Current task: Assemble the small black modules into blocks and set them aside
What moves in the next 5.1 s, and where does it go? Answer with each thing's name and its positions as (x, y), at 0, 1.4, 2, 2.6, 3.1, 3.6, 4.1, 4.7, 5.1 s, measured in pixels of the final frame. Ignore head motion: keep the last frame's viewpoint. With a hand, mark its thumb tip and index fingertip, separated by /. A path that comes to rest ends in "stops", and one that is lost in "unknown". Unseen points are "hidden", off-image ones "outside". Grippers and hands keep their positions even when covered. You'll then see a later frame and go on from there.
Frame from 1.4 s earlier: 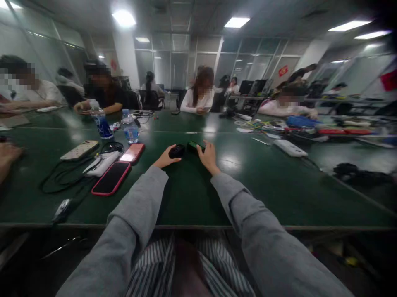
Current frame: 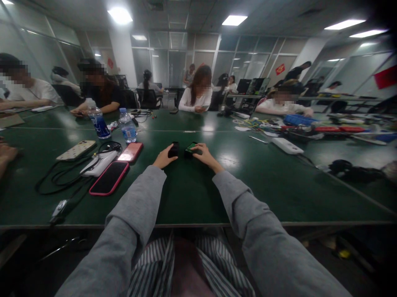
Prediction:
black plastic cover: (192, 153) (189, 147) (191, 148) (192, 147) (190, 148) (186, 149) stops
small black circuit module: (193, 148) (187, 151) (187, 151) (190, 151) (189, 153) (186, 155) stops
left hand: (177, 158)/(174, 144) (177, 158)/(175, 144) (177, 158)/(175, 144) (178, 158)/(173, 143) (181, 157)/(172, 144) (181, 160)/(174, 144) (176, 147)/(171, 142) (172, 145)/(169, 144) (182, 160)/(171, 142)
right hand: (192, 155)/(191, 150) (196, 148)/(196, 147) (191, 152)/(196, 146) (198, 146)/(198, 151) (193, 147)/(191, 146) (190, 149)/(186, 146) (200, 146)/(197, 146) (197, 150)/(195, 148) (194, 152)/(192, 150)

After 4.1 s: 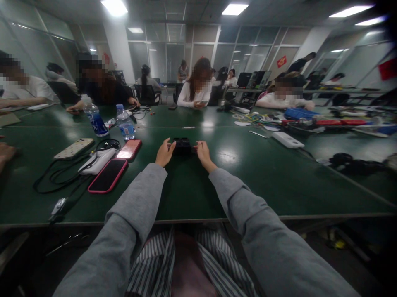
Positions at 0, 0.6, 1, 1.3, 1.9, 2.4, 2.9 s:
left hand: (175, 143)/(170, 138) (170, 141)/(168, 140) (181, 156)/(170, 138) (181, 156)/(168, 137) (181, 156)/(171, 136) (177, 160)/(172, 136) (179, 159)/(169, 137)
right hand: (199, 141)/(196, 142) (196, 146)/(194, 144) (193, 148)/(191, 146) (189, 149)/(188, 147) (197, 142)/(197, 139) (181, 157)/(188, 138) (181, 158)/(183, 141)

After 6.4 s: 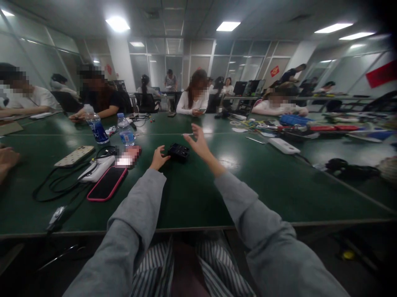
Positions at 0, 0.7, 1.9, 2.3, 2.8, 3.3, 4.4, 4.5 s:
black plastic cover: (175, 150) (172, 150) (174, 149) (174, 149) (171, 139) (165, 150) (169, 151) (169, 151)
left hand: (171, 157)/(164, 145) (177, 154)/(171, 147) (182, 159)/(174, 146) (182, 158)/(174, 146) (178, 151)/(170, 137) (171, 157)/(165, 145) (174, 161)/(167, 145) (175, 161)/(168, 145)
right hand: (181, 141)/(185, 130) (183, 156)/(182, 151) (183, 157)/(184, 148) stops

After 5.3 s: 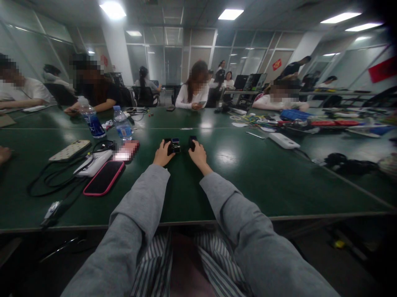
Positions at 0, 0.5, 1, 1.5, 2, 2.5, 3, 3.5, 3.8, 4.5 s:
black plastic cover: (192, 142) (187, 137) (184, 145) stops
left hand: (174, 154)/(170, 142) (174, 153)/(170, 142) (174, 154)/(170, 142) (177, 153)/(168, 141) (175, 152)/(169, 142) (176, 151)/(169, 140) (160, 148)/(162, 144) (162, 148)/(165, 146) (162, 148)/(164, 145) (157, 148)/(156, 141)
right hand: (191, 149)/(194, 140) (187, 146)/(188, 136) (183, 147)/(184, 144) (191, 144)/(193, 140) (187, 152)/(191, 141) (188, 151)/(190, 141) (195, 144)/(195, 140) (193, 145)/(192, 142) (192, 146)/(191, 142) (199, 145)/(200, 139)

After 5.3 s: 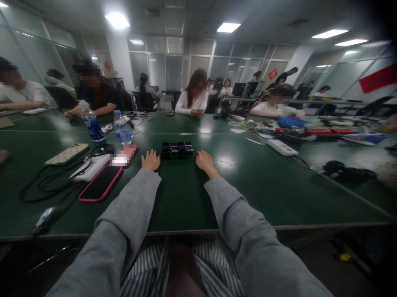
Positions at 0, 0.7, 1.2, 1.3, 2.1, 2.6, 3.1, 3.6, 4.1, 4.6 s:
left hand: (160, 156)/(157, 151) (160, 156)/(159, 152) (154, 153)/(157, 156) (153, 154)/(157, 157) stops
right hand: (197, 156)/(198, 152) (198, 156)/(198, 153) (203, 152)/(200, 151) (204, 152)/(200, 153) (199, 154)/(198, 156) (196, 150)/(198, 156) (197, 148)/(199, 154) (197, 147)/(199, 154) (188, 150)/(188, 149) (188, 151)/(188, 149)

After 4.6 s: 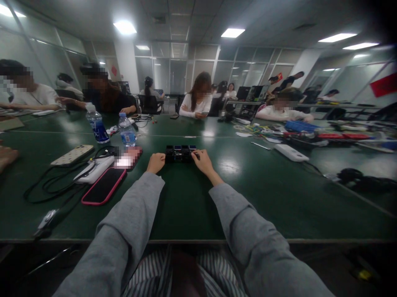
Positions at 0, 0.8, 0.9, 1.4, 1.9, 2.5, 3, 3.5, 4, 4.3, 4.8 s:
black plastic cover: (185, 153) (185, 153) (185, 153) (185, 153) (185, 153) (195, 156) (217, 163) (304, 167) (321, 171) (316, 171) (309, 172)
small black circuit module: (194, 153) (195, 154) (196, 153) (263, 166) (279, 170) (315, 181) stops
right hand: (193, 154)/(192, 153) (194, 158)/(195, 154) (194, 158)/(196, 154) (263, 170)/(268, 164) unknown

